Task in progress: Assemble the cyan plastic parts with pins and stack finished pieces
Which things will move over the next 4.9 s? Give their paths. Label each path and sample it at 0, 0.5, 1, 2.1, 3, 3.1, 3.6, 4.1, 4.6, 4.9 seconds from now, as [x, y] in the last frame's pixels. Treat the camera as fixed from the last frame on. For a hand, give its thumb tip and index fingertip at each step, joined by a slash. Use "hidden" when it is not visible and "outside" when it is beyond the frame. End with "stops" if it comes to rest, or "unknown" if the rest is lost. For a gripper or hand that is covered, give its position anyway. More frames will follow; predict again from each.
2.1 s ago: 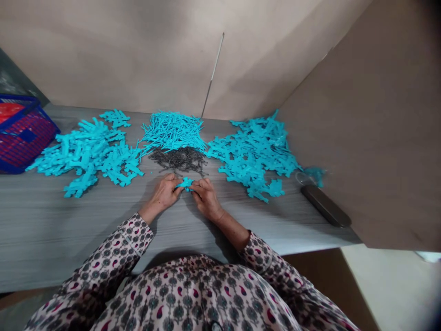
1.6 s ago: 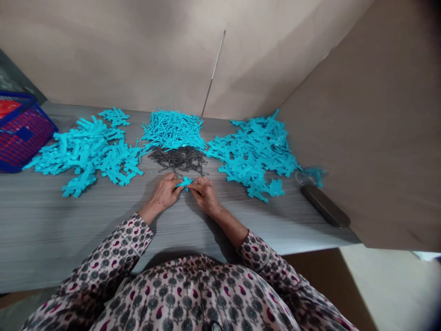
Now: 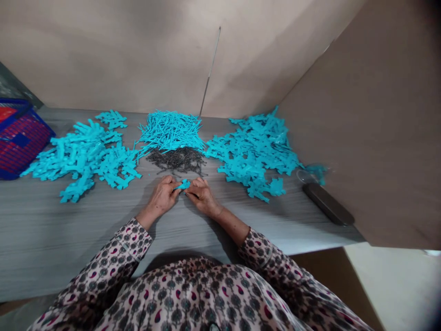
right hand: [185, 192]/[185, 196] [185, 193]/[184, 197] [186, 193]/[184, 198] [189, 190]/[184, 192] [185, 191]/[184, 196] [184, 191]/[184, 196] [185, 192]/[182, 197] [189, 189]/[186, 191] [188, 193]/[186, 189] [193, 193]/[190, 189]

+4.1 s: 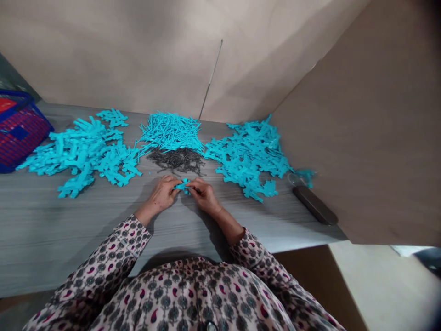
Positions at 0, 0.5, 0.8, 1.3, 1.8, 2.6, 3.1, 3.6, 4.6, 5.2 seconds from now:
cyan plastic toy gun assembly: [183, 186] [186, 187] [189, 187] [190, 190] [192, 191] [195, 192] [196, 193] [194, 192] [194, 193] [193, 187]
left hand: [180, 189]/[184, 186] [186, 189]/[188, 181] [185, 191]/[186, 186] [187, 193]/[188, 194] [189, 196]/[190, 196] [190, 193]/[187, 202] [190, 198]/[191, 198] [189, 196]/[190, 193] [191, 196]/[193, 198] [189, 191]/[191, 194]
right hand: [189, 188]/[186, 190] [189, 191]/[186, 188] [193, 191]/[190, 187] [193, 193]/[189, 190] [194, 195]/[190, 192] [195, 196]/[191, 194] [195, 197]/[191, 195] [194, 196]/[190, 192] [193, 195]/[191, 194] [195, 190]/[196, 195]

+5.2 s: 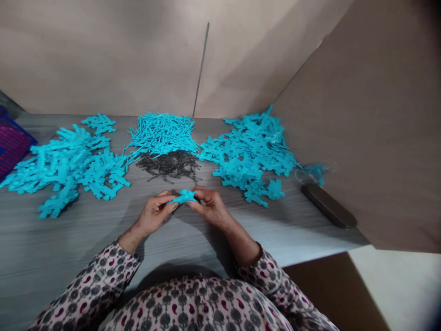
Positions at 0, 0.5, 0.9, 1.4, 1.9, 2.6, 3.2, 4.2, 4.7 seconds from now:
left hand: [179, 204]/[183, 205] [183, 208]/[182, 206] [175, 200]/[176, 204] [180, 203]/[182, 202] [177, 205]/[176, 199] [179, 206]/[183, 201] [183, 205]/[180, 205] [182, 202]/[179, 211] [178, 201]/[177, 206]
right hand: [185, 202]/[188, 206] [181, 205]/[190, 212] [180, 214]/[191, 210] [182, 199]/[180, 213] [180, 208]/[194, 216] [184, 206]/[183, 213] [183, 206]/[182, 213] [181, 210]/[185, 220] [179, 206]/[185, 216]

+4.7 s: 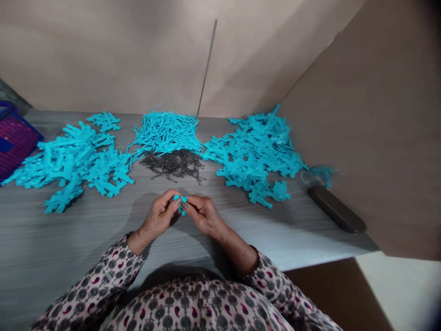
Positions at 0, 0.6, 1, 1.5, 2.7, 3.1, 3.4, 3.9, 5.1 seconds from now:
cyan plastic toy gun assembly: [181, 200] [182, 198] [183, 203] [186, 204] [186, 192] [187, 199] [192, 207] [196, 209] [191, 202]
left hand: [182, 199]/[181, 205] [184, 203]/[182, 199] [184, 206]/[183, 206] [188, 208]/[187, 207] [185, 202]/[181, 193] [182, 199]/[180, 192] [185, 203]/[189, 191] [183, 210]/[190, 206] [183, 206]/[186, 199]
right hand: [183, 205]/[189, 215] [186, 201]/[191, 212] [185, 202]/[189, 210] [189, 203]/[198, 216] [189, 194]/[189, 192] [192, 199]/[192, 194] [192, 200]/[187, 197] [193, 196]/[185, 192] [190, 205]/[190, 205]

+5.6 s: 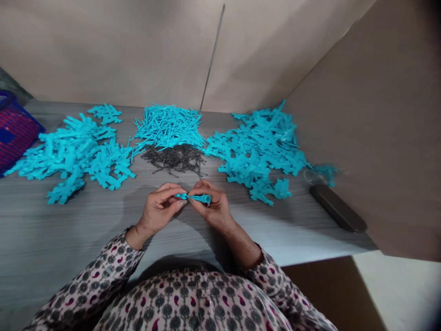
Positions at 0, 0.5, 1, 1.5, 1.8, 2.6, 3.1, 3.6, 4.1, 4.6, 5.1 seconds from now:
cyan plastic toy gun assembly: [194, 198] [192, 196] [191, 198] [188, 197] [187, 197] [185, 196] [182, 200] [184, 197] [182, 199] [185, 192] [183, 193]
left hand: [185, 201]/[188, 194] [182, 197]/[186, 193] [182, 197]/[185, 194] [183, 199]/[183, 194] [186, 200]/[183, 197] [188, 200]/[183, 199] [185, 202]/[180, 203] [184, 198]/[182, 194] [185, 197]/[182, 197] [188, 199]/[183, 195] [184, 196]/[181, 193]

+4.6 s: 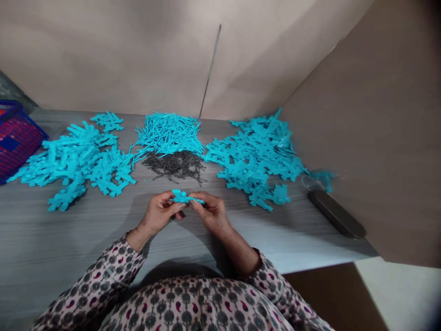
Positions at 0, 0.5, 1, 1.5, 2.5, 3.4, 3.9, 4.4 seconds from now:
left hand: [188, 205]/[184, 201] [184, 202]/[181, 199] [184, 205]/[182, 206] [186, 206]/[184, 205] [182, 201]/[180, 186] [180, 200]/[179, 197] [184, 206]/[186, 198] [184, 208]/[186, 213]
right hand: [189, 201]/[186, 200] [190, 206]/[185, 205] [187, 208]/[185, 209] [188, 210]/[191, 218] [196, 198]/[195, 206] [193, 201]/[198, 190] [187, 205]/[187, 204] [190, 205]/[189, 206]

